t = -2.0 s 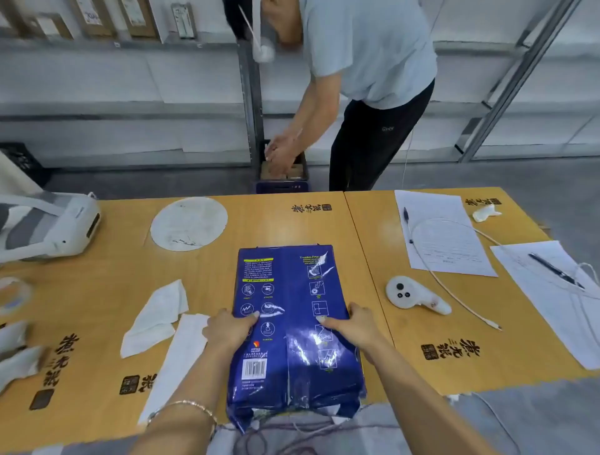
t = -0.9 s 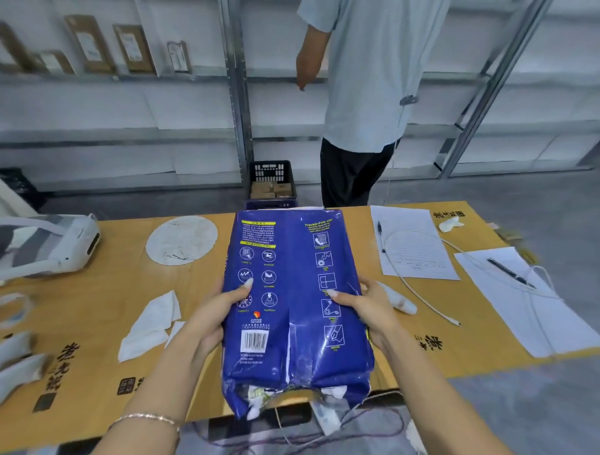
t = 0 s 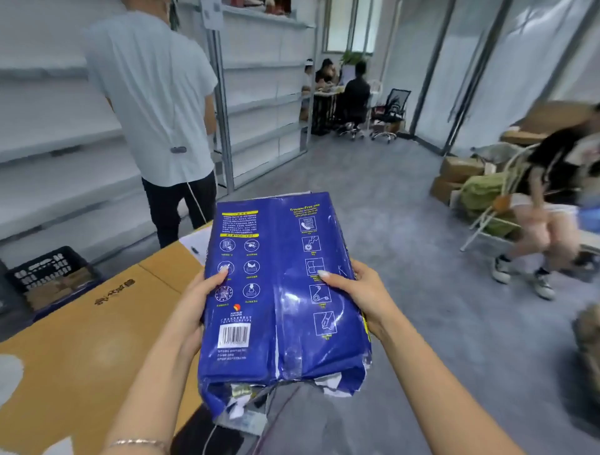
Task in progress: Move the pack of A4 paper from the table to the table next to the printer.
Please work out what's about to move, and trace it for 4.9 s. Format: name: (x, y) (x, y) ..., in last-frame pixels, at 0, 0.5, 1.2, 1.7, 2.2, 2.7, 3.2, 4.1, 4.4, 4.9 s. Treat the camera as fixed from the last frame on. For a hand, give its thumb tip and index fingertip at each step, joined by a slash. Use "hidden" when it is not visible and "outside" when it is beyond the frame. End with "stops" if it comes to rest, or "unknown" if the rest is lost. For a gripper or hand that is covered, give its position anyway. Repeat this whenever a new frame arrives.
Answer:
blue pack of A4 paper: (281, 293) (541, 433) hidden hidden hidden hidden hidden hidden hidden hidden
left hand: (230, 270)/(234, 267) (449, 339)/(465, 363) outside unknown
right hand: (321, 279)/(322, 266) outside unknown

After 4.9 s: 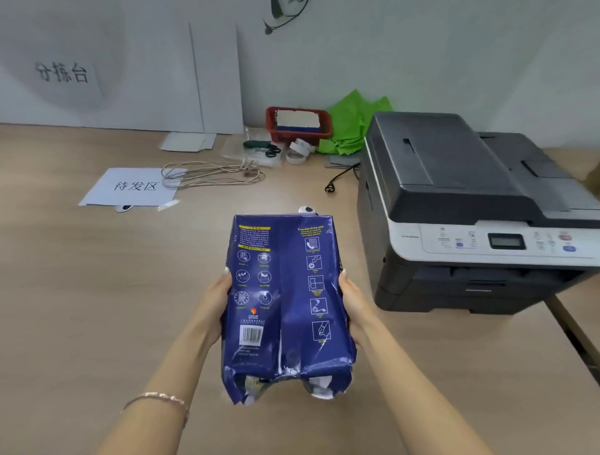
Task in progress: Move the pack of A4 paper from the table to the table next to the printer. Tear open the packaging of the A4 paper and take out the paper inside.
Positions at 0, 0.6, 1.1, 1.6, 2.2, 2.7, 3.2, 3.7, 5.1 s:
blue pack of A4 paper: (286, 300) (277, 274) (276, 276) (273, 270) (275, 272) (275, 272) (275, 275) stops
left hand: (234, 267)/(254, 276) (244, 254)/(249, 253) (243, 266)/(245, 263) (251, 281)/(249, 275) (270, 303)/(270, 307) (278, 297)/(271, 308) (277, 295)/(270, 305) (269, 292)/(272, 299) (249, 298)/(252, 297)
right hand: (338, 271)/(318, 280) (318, 253)/(306, 262) (313, 254)/(310, 271) (305, 283)/(302, 283) (277, 311)/(288, 318) (276, 314)/(281, 317) (277, 342)/(276, 341) (289, 365)/(288, 368) (311, 289)/(317, 285)

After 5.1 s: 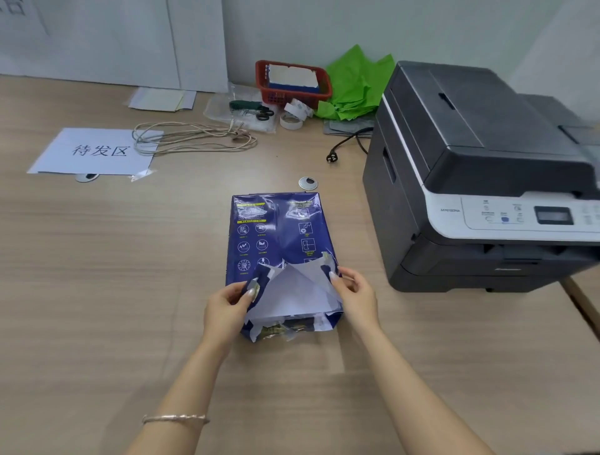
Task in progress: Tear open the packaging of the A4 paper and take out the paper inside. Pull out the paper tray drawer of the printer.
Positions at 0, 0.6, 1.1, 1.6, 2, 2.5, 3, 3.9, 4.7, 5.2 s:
black printer paper tray with green guides: (478, 281) (478, 281) (478, 281) (478, 281) (478, 281) (478, 281) (501, 287) (484, 305) (497, 323) (495, 328)
left hand: (256, 288)/(260, 285) (268, 287)/(271, 278) (329, 289)/(328, 275) (432, 299)/(423, 286) (489, 314)/(483, 307) (487, 292)/(479, 293) (508, 274)/(523, 290) (524, 343)/(506, 351) (444, 349)/(429, 346) (439, 365)/(426, 356)
right hand: (330, 274)/(335, 269) (328, 294)/(326, 282) (374, 298)/(372, 288) (464, 309)/(456, 297) (512, 316)/(503, 304) (510, 295)/(507, 293) (541, 276)/(527, 292) (521, 321)/(507, 329) outside outside

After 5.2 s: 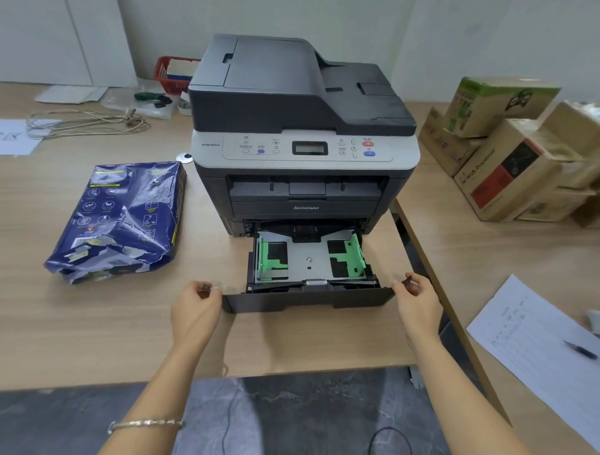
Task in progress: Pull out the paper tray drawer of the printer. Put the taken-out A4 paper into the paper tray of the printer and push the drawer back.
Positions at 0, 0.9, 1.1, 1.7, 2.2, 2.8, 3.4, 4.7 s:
black printer paper tray with green guides: (308, 267) (311, 291) (311, 294) (321, 294) stops
left hand: (213, 288)/(212, 284) (206, 332)/(208, 332) (204, 339)/(204, 345) (214, 288)/(214, 292) (142, 264)/(149, 263) (76, 269)/(93, 258) (108, 254)/(113, 239) (91, 262)/(97, 259)
right hand: (395, 279)/(406, 272) (410, 325)/(418, 315) (411, 332)/(416, 322) (332, 268)/(334, 253) (245, 240)/(242, 230) (109, 268)/(111, 258) (132, 257)/(140, 241) (152, 224)/(163, 231)

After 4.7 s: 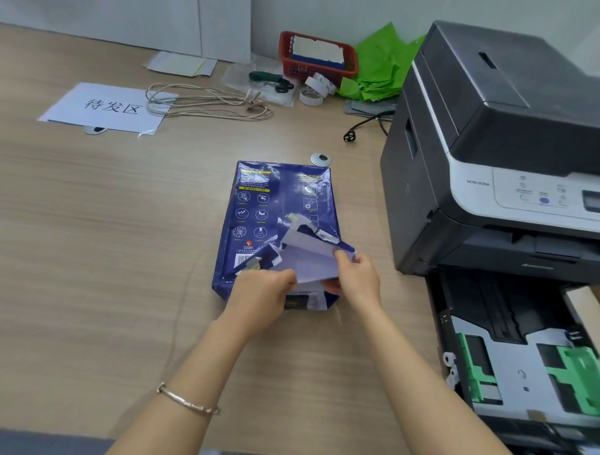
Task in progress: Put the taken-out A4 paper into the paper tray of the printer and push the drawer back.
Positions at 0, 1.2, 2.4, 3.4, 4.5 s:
thin stack of white A4 sheets: (307, 265) (296, 356) outside (599, 422) (544, 357)
left hand: (273, 295)/(281, 292) (237, 368)/(244, 364) outside (520, 412)/(498, 396) (491, 350)/(478, 347)
right hand: (334, 254)/(339, 261) (358, 342)/(355, 350) outside outside outside/(595, 348)

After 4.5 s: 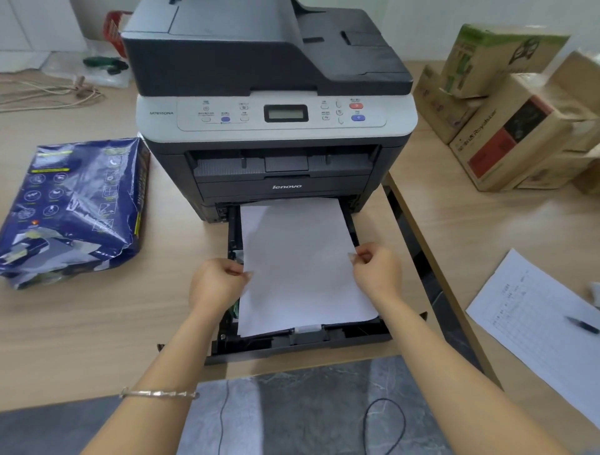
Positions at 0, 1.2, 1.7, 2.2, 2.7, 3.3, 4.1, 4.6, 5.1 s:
thin stack of white A4 sheets: (300, 265) (294, 262) (295, 262) (295, 262) (295, 262) (295, 262) (295, 262) (292, 261) (291, 239)
black printer paper tray with green guides: (298, 281) (298, 281) (298, 281) (298, 281) (298, 281) (298, 281) (294, 301) (292, 291) (293, 266)
left hand: (251, 269)/(245, 269) (236, 267)/(232, 251) (235, 275)/(231, 278) (229, 277)/(231, 293) (231, 269)/(231, 266) (255, 387)/(241, 285) (272, 390)/(239, 352) (286, 357)/(195, 361) (275, 310)/(195, 313)
right hand: (353, 253)/(355, 249) (350, 265)/(355, 239) (360, 275)/(361, 267) (357, 272)/(355, 265) (358, 279)/(361, 263) (374, 342)/(371, 298) (336, 403)/(385, 351) (332, 351)/(410, 329) (336, 301)/(397, 278)

